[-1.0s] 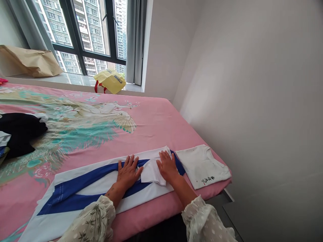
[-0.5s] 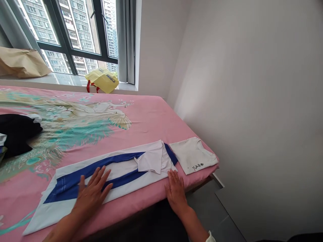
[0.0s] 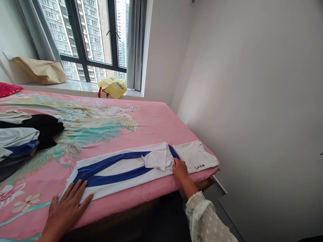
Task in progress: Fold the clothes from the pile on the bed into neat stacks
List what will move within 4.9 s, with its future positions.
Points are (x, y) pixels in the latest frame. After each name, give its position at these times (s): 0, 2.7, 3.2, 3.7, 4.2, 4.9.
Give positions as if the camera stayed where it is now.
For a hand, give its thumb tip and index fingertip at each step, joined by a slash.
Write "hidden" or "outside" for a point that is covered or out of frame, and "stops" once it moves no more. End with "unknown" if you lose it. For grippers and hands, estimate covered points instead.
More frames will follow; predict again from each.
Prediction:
white polo shirt with blue collar and green badge: (124, 171) (130, 168) (138, 162) (152, 159) (154, 157) (156, 158)
left hand: (88, 198)/(89, 185) (83, 170)/(90, 168) (87, 162)/(101, 158) (167, 158)/(162, 152) (170, 157)/(165, 150) (159, 156)/(160, 151)
right hand: (175, 164)/(174, 161) (87, 172)/(88, 164) (107, 161)/(108, 152) unknown

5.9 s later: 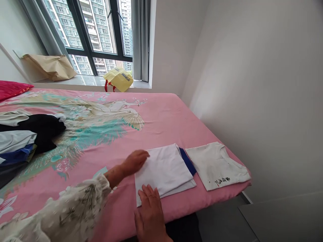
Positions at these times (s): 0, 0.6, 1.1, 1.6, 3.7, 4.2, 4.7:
white polo shirt with blue collar and green badge: (164, 171) (163, 171) (163, 171) (160, 172) (143, 216) outside (129, 166)
left hand: (144, 161)/(149, 157) (134, 156)/(134, 150) (149, 180)/(154, 166) unknown
right hand: (136, 214)/(137, 194) (131, 227)/(135, 197) (148, 188)/(143, 177) (171, 171)/(173, 160) (174, 227)/(167, 218) outside/(162, 223) (160, 173)/(157, 154)

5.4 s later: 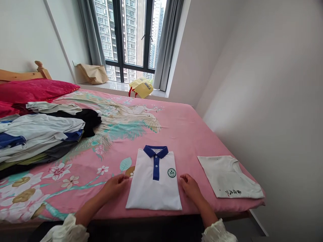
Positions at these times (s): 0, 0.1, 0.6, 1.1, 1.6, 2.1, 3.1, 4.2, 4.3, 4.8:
left hand: (130, 180)/(131, 180) (133, 160)/(135, 161) (143, 150)/(141, 150) (140, 153)/(138, 156) (139, 155)/(135, 160) (140, 161)/(134, 166) unknown
right hand: (181, 179)/(180, 178) (177, 166)/(176, 165) (172, 152)/(172, 154) (173, 157)/(175, 162) (174, 157)/(175, 164) (174, 164)/(176, 170) (176, 182)/(178, 187) (182, 205)/(182, 203) (184, 207)/(184, 203) (169, 199)/(173, 185)

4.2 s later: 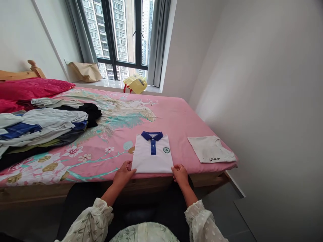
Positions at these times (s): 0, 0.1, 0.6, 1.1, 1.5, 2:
left hand: (134, 170)/(130, 163) (130, 171)/(127, 164) (141, 165)/(136, 155) (142, 149)/(142, 145) (141, 140)/(140, 135) (133, 147)/(131, 144)
right hand: (173, 168)/(174, 168) (175, 168)/(175, 167) (163, 164)/(166, 157) (162, 148)/(162, 144) (165, 141)/(166, 137) (177, 151)/(178, 153)

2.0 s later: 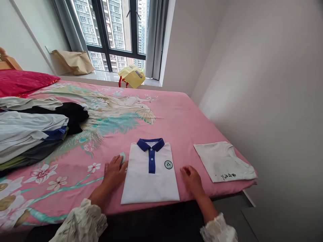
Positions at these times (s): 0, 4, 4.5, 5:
white polo shirt with blue collar and green badge: (150, 172) (232, 157) (237, 157) (233, 158)
left hand: (126, 163)/(124, 157) (215, 160)/(200, 148) (219, 161)/(218, 155) (223, 173)/(215, 155)

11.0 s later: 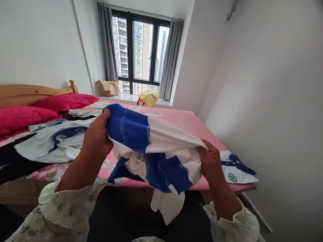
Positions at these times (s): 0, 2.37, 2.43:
off-white garment with navy trim: (57, 141) hidden (36, 142)

